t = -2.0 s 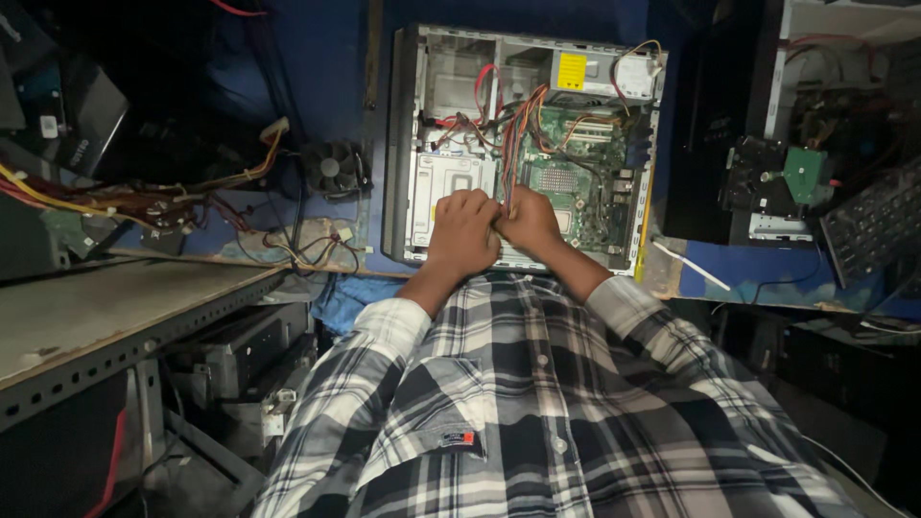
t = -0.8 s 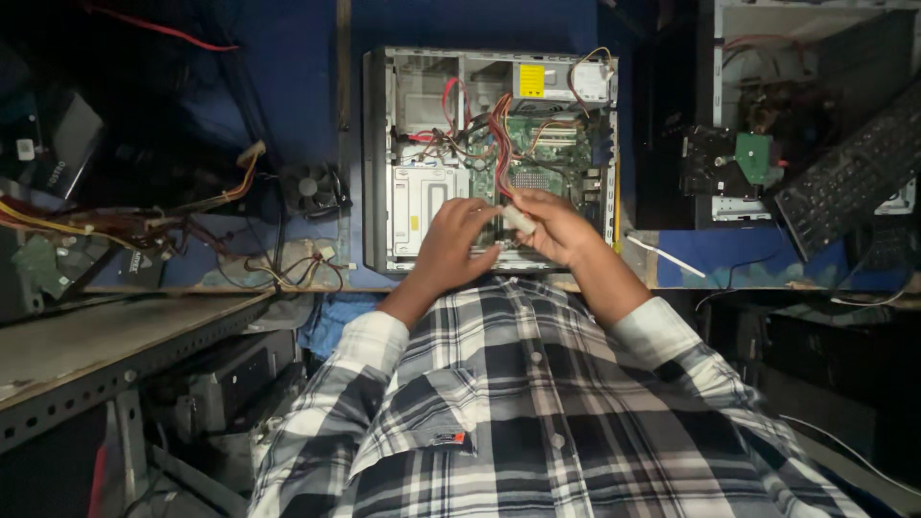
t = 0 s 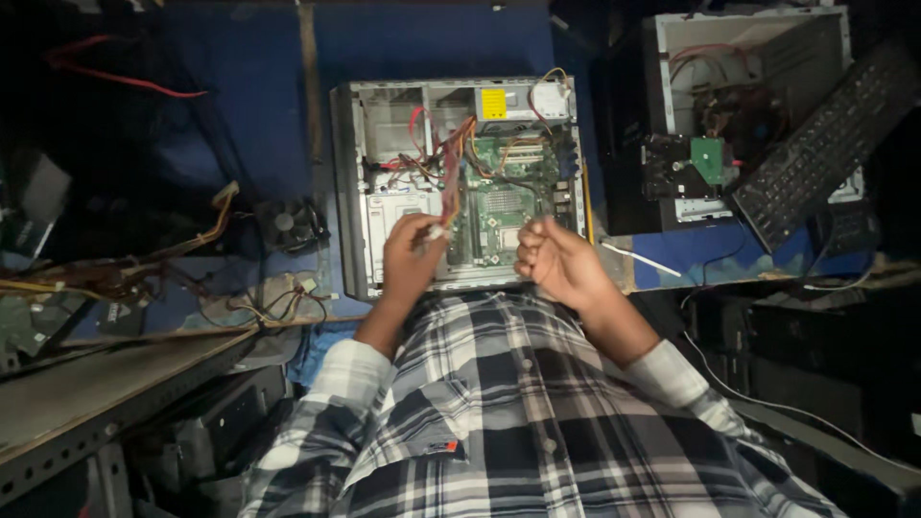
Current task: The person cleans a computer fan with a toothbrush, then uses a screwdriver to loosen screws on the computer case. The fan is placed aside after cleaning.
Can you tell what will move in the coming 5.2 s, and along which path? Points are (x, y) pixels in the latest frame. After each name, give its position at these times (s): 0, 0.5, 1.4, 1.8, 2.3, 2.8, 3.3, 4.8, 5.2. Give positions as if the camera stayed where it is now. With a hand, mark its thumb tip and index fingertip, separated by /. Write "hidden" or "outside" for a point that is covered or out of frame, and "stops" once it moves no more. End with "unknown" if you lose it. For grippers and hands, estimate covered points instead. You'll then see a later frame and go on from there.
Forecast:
open desktop computer case: (460, 184) (460, 184) (460, 184) (460, 184) (466, 173) (456, 177) (485, 168) (454, 167) (454, 167)
multicolored power cable bundle with white connector: (450, 180) (447, 179) (411, 163) (422, 139) stops
long yellow screwdriver: (589, 213) (589, 213) (589, 213) (589, 213) (589, 213) (589, 213) (616, 223) (656, 228) (649, 225)
left hand: (445, 237)/(438, 220) (429, 237)/(422, 223) (365, 210)/(344, 182) (392, 241)/(383, 219) (407, 235)/(394, 210) (378, 187)/(347, 153) (426, 218)/(404, 192) (404, 224)/(393, 208) (403, 224)/(394, 211)
right hand: (551, 217)/(542, 234) (609, 244)/(595, 258) (576, 257)/(592, 280) (567, 255)/(561, 280) (577, 270)/(571, 265) (638, 265)/(647, 254) (601, 266)/(612, 265) (672, 239)/(714, 226) (658, 233)/(688, 217)

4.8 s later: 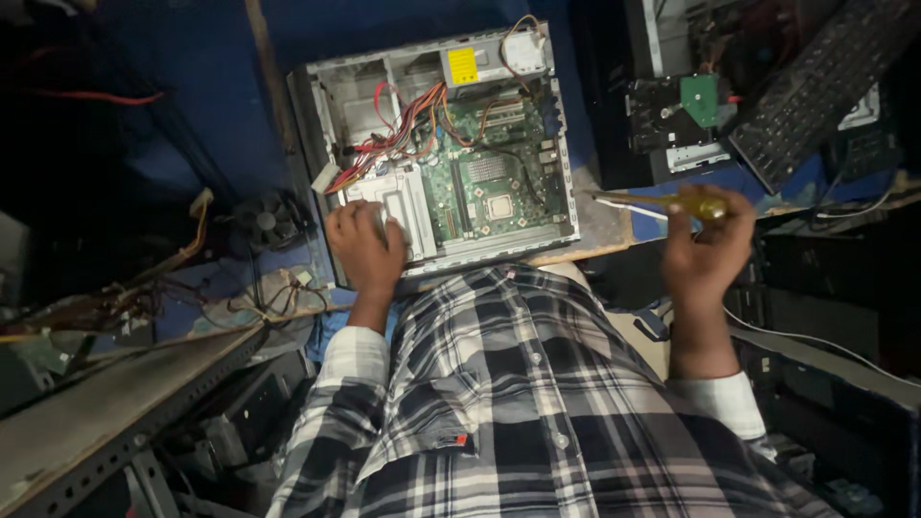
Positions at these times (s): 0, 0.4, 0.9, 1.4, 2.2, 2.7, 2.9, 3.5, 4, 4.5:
open desktop computer case: (435, 151) (435, 151) (435, 151) (435, 150) (443, 127) (441, 135) (433, 138) (420, 138) (423, 129) (420, 125)
long yellow screwdriver: (655, 201) (646, 201) (586, 228) (593, 212) (638, 227) (647, 172) (653, 175) (679, 184) stops
left hand: (391, 221)/(377, 207) (390, 222)/(378, 209) (389, 221)/(377, 208) (377, 236)/(324, 223) (361, 188)/(304, 170) (419, 237)/(363, 243) (406, 231)/(357, 244) (426, 238)/(367, 247) (399, 227)/(343, 218) (460, 240)/(394, 231)
right hand: (674, 206)/(719, 189) (659, 202)/(690, 182) (645, 229)/(705, 203) (639, 227)/(682, 208) (649, 292)/(661, 293) (629, 227)/(640, 225) (631, 222)/(641, 214) (565, 214)/(580, 198) (513, 207)/(515, 203) (544, 197)/(554, 184)

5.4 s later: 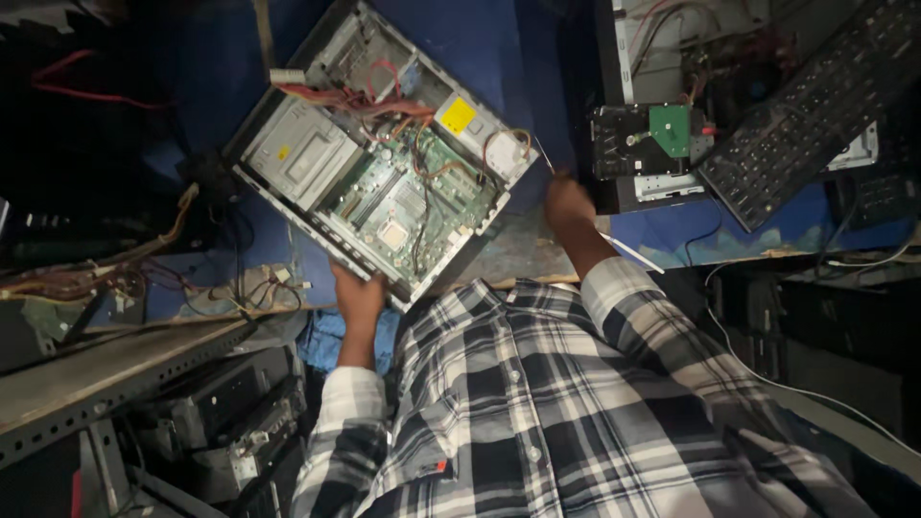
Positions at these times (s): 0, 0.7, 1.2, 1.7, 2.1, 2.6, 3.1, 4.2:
open desktop computer case: (381, 155) (348, 156) (326, 167) (341, 174) (356, 173) stops
long yellow screwdriver: (553, 170) (565, 196) (558, 204) (558, 231) (530, 301) (519, 296) stops
left hand: (381, 272)/(336, 249) (290, 265)/(272, 241) (387, 256)/(382, 238) (449, 250)/(449, 227) (458, 238)/(461, 218) (452, 247)/(460, 228) stops
right hand: (559, 184)/(560, 189) (544, 241)/(548, 227) (570, 266)/(596, 243) (574, 290)/(584, 283) (556, 353)/(555, 366) (547, 347)/(548, 366) stops

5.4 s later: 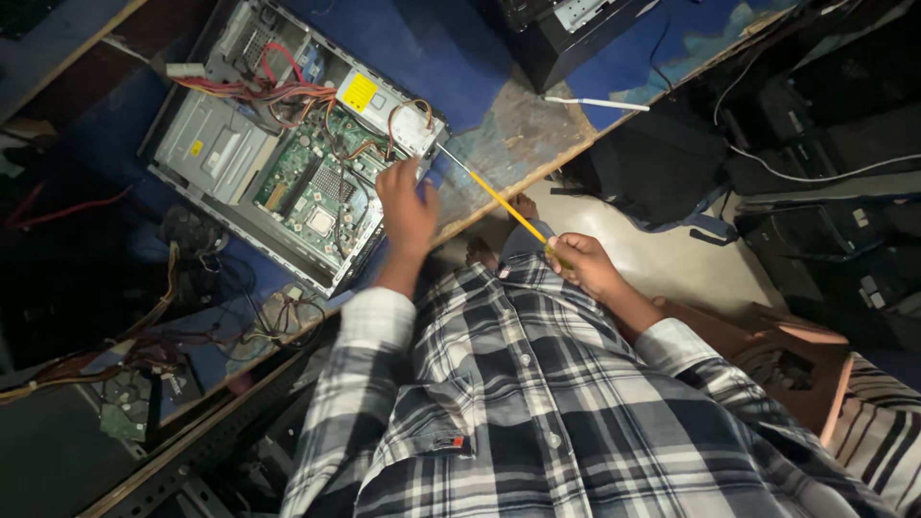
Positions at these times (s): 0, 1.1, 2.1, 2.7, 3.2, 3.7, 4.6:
long yellow screwdriver: (507, 206) (524, 199) (524, 202) stops
left hand: (427, 184)/(417, 154) (431, 183)/(416, 169) (430, 200)/(418, 188) (434, 204)/(422, 188) (434, 204)/(421, 187) (495, 198)/(488, 189) (507, 187)/(510, 190)
right hand: (555, 241)/(553, 258) (578, 222)/(575, 248) (558, 243)/(580, 243) (581, 245)/(574, 256) (572, 253)/(572, 256) (567, 253)/(581, 242) (569, 260)/(576, 263)

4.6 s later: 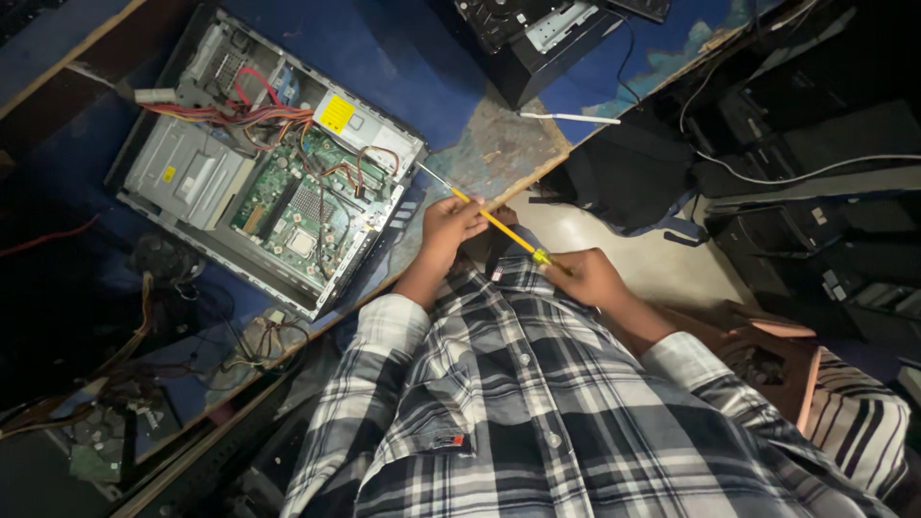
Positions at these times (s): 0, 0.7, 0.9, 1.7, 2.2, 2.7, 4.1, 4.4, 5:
left hand: (477, 201)/(480, 203) (471, 197)/(469, 188) (473, 200)/(472, 194) (467, 197)/(465, 191) (455, 197)/(453, 183) (422, 170)/(428, 163) (507, 244)/(516, 237) (499, 252)/(507, 245) (531, 247)/(537, 239)
right hand: (544, 269)/(551, 271) (555, 257)/(544, 264) (540, 261)/(552, 259) (536, 263)/(555, 256) (559, 265)/(556, 266) (560, 262)/(561, 258) (525, 264)/(523, 239) (507, 261)/(507, 245) (559, 250)/(556, 242)

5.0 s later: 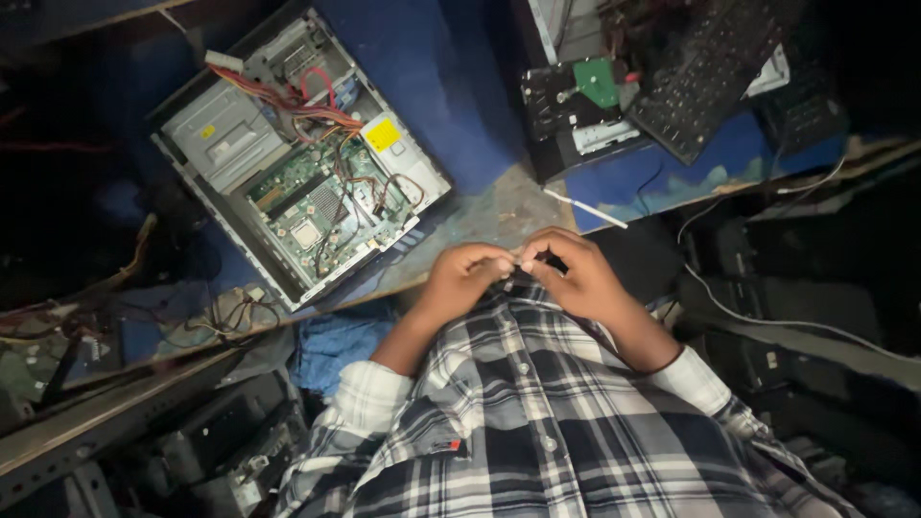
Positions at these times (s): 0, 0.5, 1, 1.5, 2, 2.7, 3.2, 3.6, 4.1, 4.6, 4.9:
long yellow screwdriver: hidden hidden (527, 269) (527, 275) (513, 263) (479, 254) (465, 256) (460, 248) stops
left hand: (505, 263)/(511, 259) (514, 263)/(516, 257) (518, 264)/(519, 256) (516, 271)/(517, 264) (451, 240)/(454, 239) (437, 221)/(436, 217) (424, 209)/(424, 204) (419, 203)/(419, 199) (419, 204)/(419, 202) stops
right hand: (528, 266)/(528, 258) (600, 219)/(599, 215) (624, 218)/(625, 215) (615, 196)/(611, 194) (547, 285)/(545, 250) (514, 287)/(519, 299) (505, 288)/(500, 295) (497, 281)/(492, 295) (500, 279)/(491, 292) stops

